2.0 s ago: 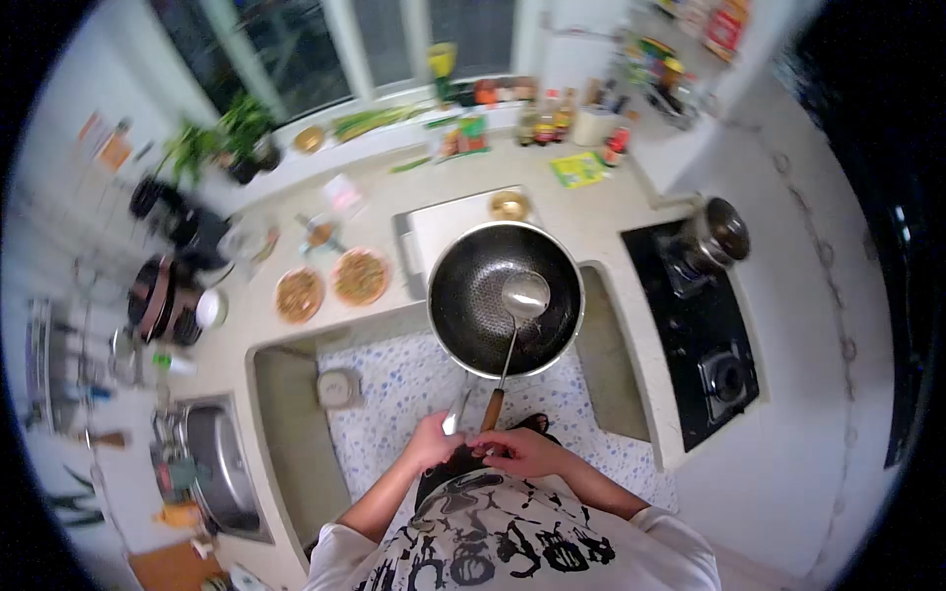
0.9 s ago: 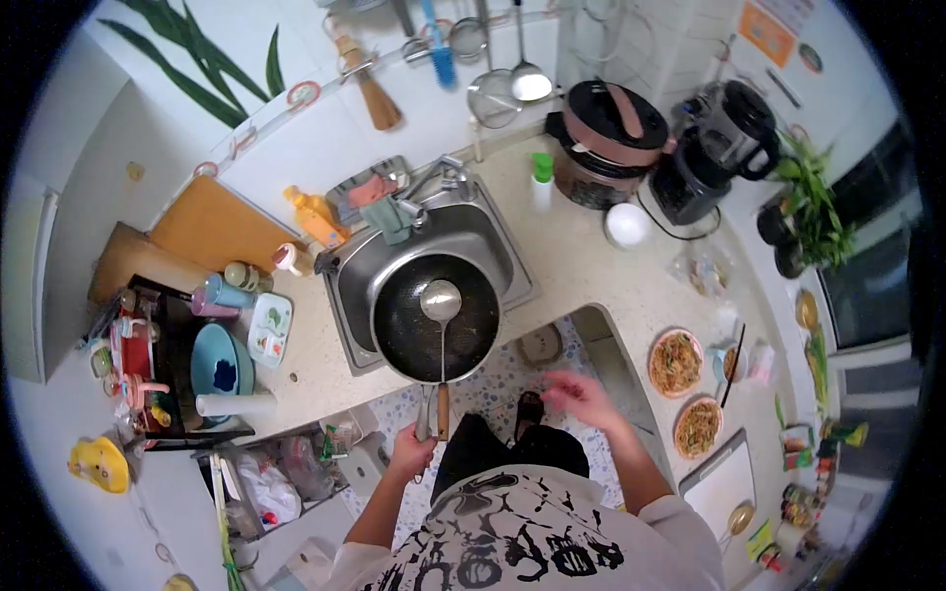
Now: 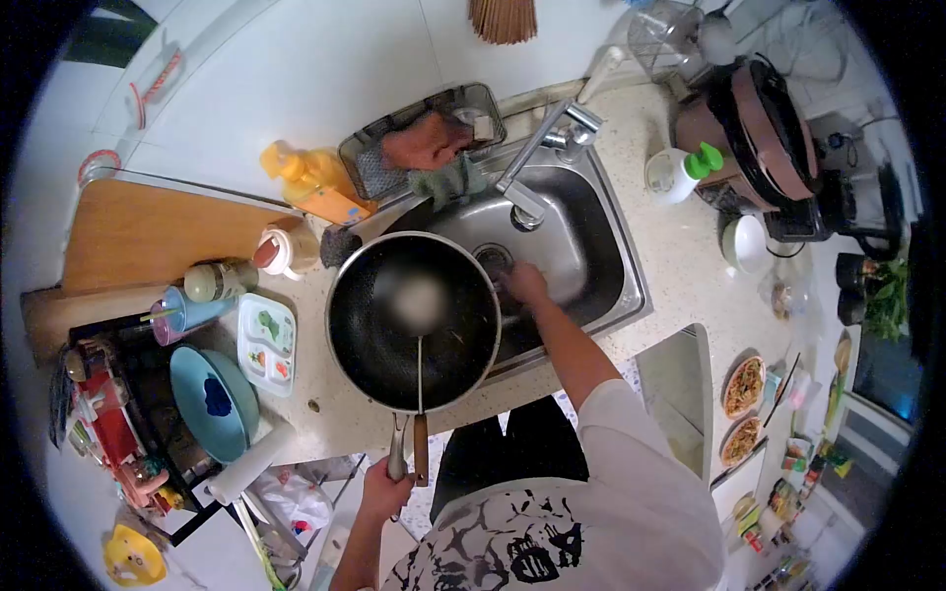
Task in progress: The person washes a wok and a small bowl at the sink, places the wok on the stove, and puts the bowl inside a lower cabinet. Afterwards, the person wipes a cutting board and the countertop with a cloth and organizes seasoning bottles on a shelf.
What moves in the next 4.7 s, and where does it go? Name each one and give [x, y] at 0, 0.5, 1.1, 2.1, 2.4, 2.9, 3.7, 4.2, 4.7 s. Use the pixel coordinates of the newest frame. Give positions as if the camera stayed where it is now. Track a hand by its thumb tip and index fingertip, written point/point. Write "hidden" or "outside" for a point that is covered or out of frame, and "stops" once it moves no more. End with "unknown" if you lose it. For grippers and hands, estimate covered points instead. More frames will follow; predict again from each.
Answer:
black wok with steel handle: [412, 321] [422, 308] [493, 284] [527, 268] [534, 270] [535, 259] [532, 272] [534, 260] [523, 261]
steel ladle with wooden handle: [420, 340] [420, 340] [420, 340] [523, 279] [542, 261] [556, 255] [558, 301] [543, 291] [516, 277]
left hand: [414, 477]/[406, 475] [422, 462]/[414, 464] [459, 433]/[452, 423] [476, 410]/[470, 397] [478, 413]/[474, 401] [481, 405]/[473, 396] [472, 409]/[464, 402] [484, 405]/[475, 398] [473, 407]/[464, 398]
right hand: [500, 276]/[512, 273] [547, 220]/[551, 193] [607, 238]/[615, 201] [503, 404]/[493, 418] [558, 375]/[537, 389] [586, 389]/[601, 384] [591, 406]/[588, 428] [537, 423]/[540, 439] [618, 229]/[612, 188]

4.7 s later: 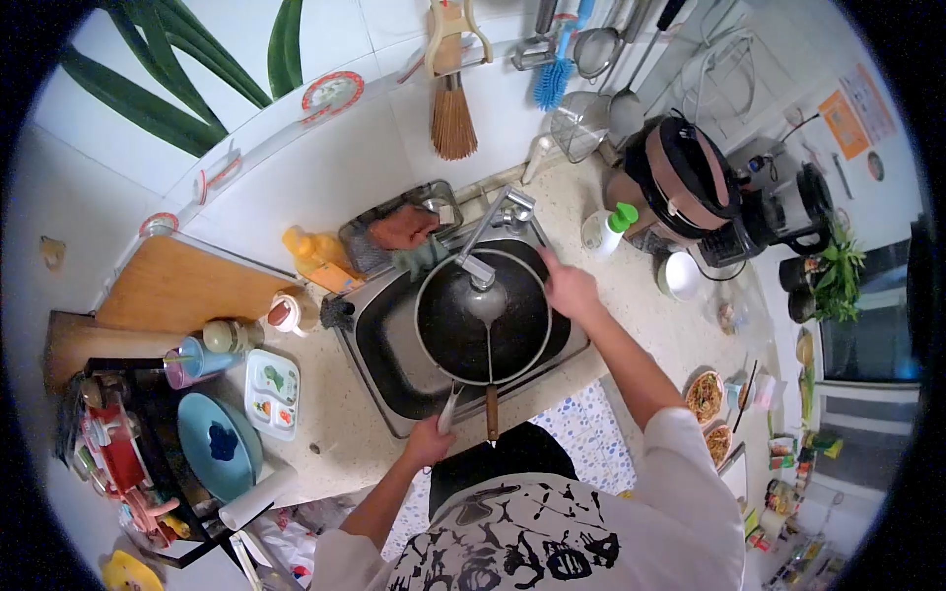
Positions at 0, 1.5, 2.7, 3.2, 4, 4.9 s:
black wok with steel handle: [483, 316] [565, 404] outside outside outside outside
left hand: [452, 435]/[444, 430] [467, 494]/[461, 486] outside/[645, 590] outside outside outside
right hand: [553, 283]/[546, 252] [536, 503]/[533, 496] outside/[647, 581] outside outside outside

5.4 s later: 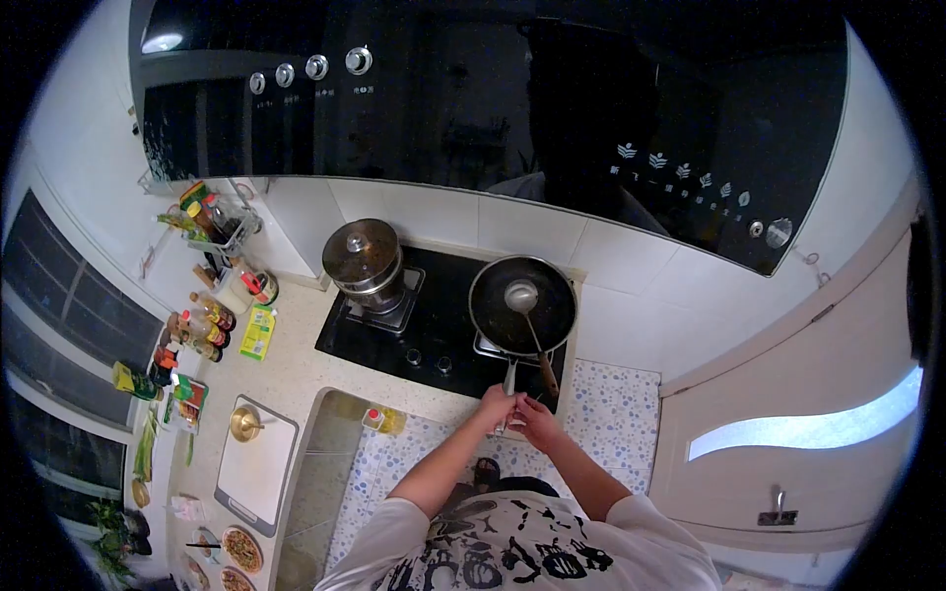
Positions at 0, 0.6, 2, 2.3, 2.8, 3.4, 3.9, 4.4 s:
black wok with steel handle: [522, 306] [526, 309] [470, 324] [470, 324] [470, 324] hidden hidden hidden
small gold bowl: [245, 423] [245, 423] [245, 423] [247, 424] [240, 456] [282, 575] outside outside
small gold spoon: [260, 424] [260, 424] [256, 427] [258, 427] [243, 451] [283, 568] outside outside
left hand: [525, 393]/[519, 396] [527, 394]/[520, 399] [234, 443]/[235, 440] [237, 435]/[237, 432] [234, 470]/[231, 466] [291, 590]/[284, 590] outside outside
right hand: [520, 399]/[511, 401] [520, 401]/[511, 402] [260, 423]/[269, 420] [259, 428]/[266, 426] [248, 454]/[252, 459] [279, 561]/[272, 560] outside outside

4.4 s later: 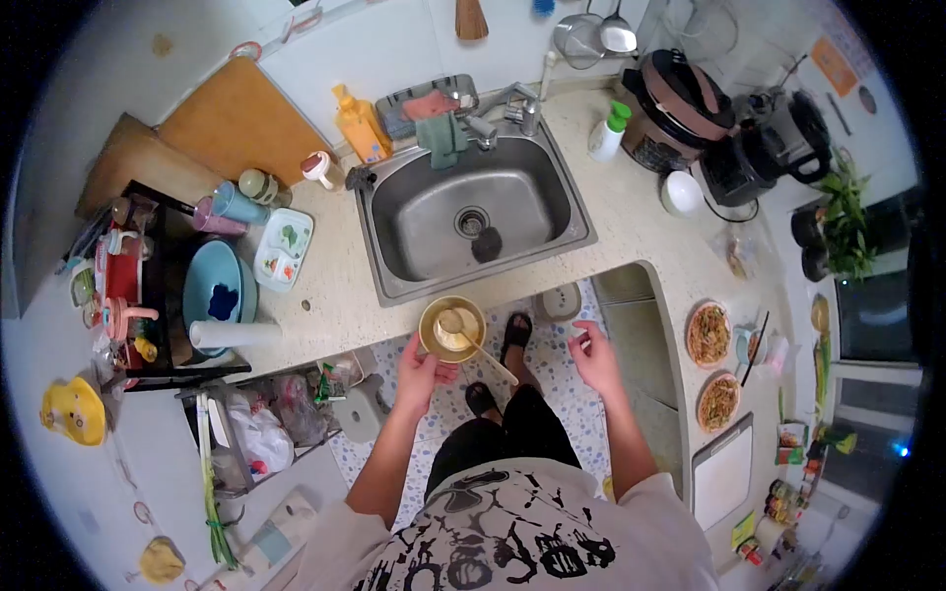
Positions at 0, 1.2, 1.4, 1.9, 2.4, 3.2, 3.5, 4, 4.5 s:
small gold bowl: [452, 329] [448, 214] [459, 203] [474, 182] [481, 183] [451, 209] [449, 195] [447, 178] [447, 178]
small gold spoon: [476, 347] [454, 167] [464, 160] [476, 141] [473, 143] [478, 140] [478, 137] [470, 122] [474, 137]
steel wool scrubber: [486, 244] [503, 163] [500, 128] [513, 184] [488, 201] [500, 196] [497, 194] [501, 185] [476, 181]
left hand: [436, 353]/[430, 328] [438, 227]/[430, 220] [448, 218]/[440, 210] [465, 197]/[460, 186] [472, 197]/[469, 185] [441, 223]/[432, 210] [458, 208]/[454, 213] [473, 186]/[480, 193] [479, 197]/[477, 210]
right hand: [572, 340]/[576, 330] [509, 183]/[517, 164] [502, 136]/[518, 101] [505, 194]/[516, 193] [474, 210]/[484, 210] [488, 207]/[503, 204] [485, 206]/[499, 202] [505, 189]/[511, 189] [484, 179]/[484, 182]

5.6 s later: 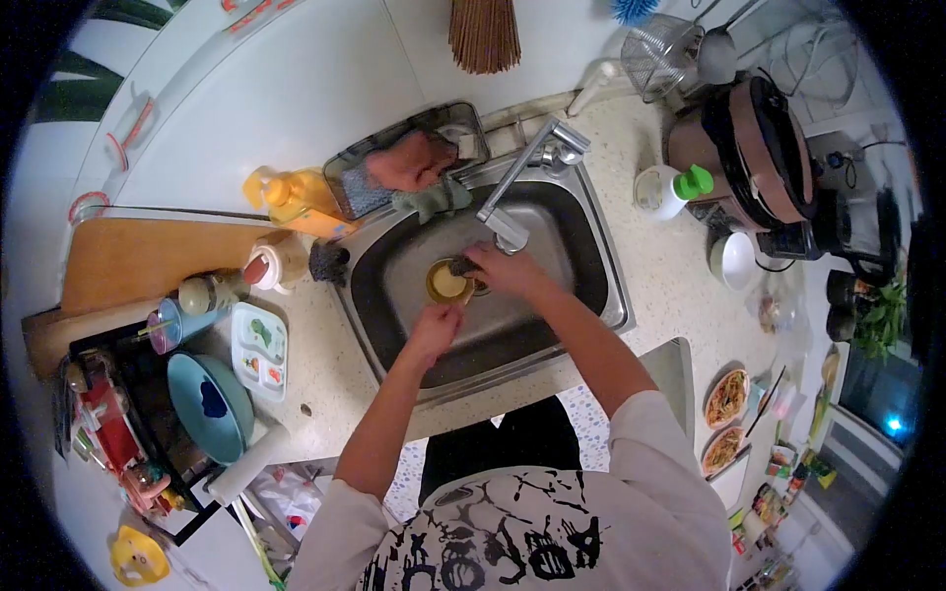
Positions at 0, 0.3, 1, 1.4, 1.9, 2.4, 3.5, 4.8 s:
small gold spoon: [467, 293] [477, 281] [487, 269] [502, 256] hidden hidden hidden hidden
steel wool scrubber: [464, 266] [490, 245] hidden hidden hidden hidden hidden hidden
left hand: [461, 305]/[460, 326] [467, 301]/[463, 316] [473, 290]/[469, 288] [494, 247]/[497, 236] [483, 257]/[482, 247] [489, 282]/[481, 283] [465, 337]/[469, 319] [437, 325]/[428, 297]
right hand: [470, 271]/[472, 251] [480, 237]/[487, 223] [510, 244]/[510, 237] [509, 238]/[508, 233] [523, 195]/[518, 177] [529, 195]/[522, 176] unknown

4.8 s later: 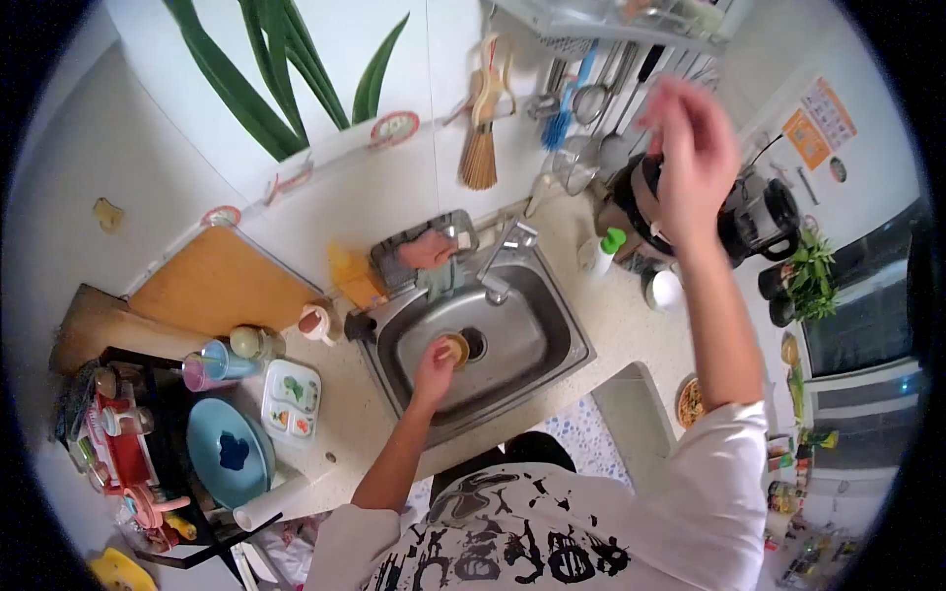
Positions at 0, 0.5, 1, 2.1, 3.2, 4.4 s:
small gold bowl: [451, 350] [451, 350] [451, 348] [475, 335] [480, 322] [483, 329]
steel wool scrubber: hidden [472, 335] [474, 341] [490, 356] [501, 256] [484, 333]
left hand: [454, 353]/[446, 337] [443, 367]/[445, 377] [444, 358]/[447, 364] [490, 354]/[467, 332] [459, 322]/[470, 318] [477, 309]/[483, 307]
right hand: [662, 102]/[657, 92] [493, 339]/[485, 326] [481, 341]/[478, 334] [482, 355]/[478, 348] [497, 265]/[506, 238] [484, 338]/[485, 334]

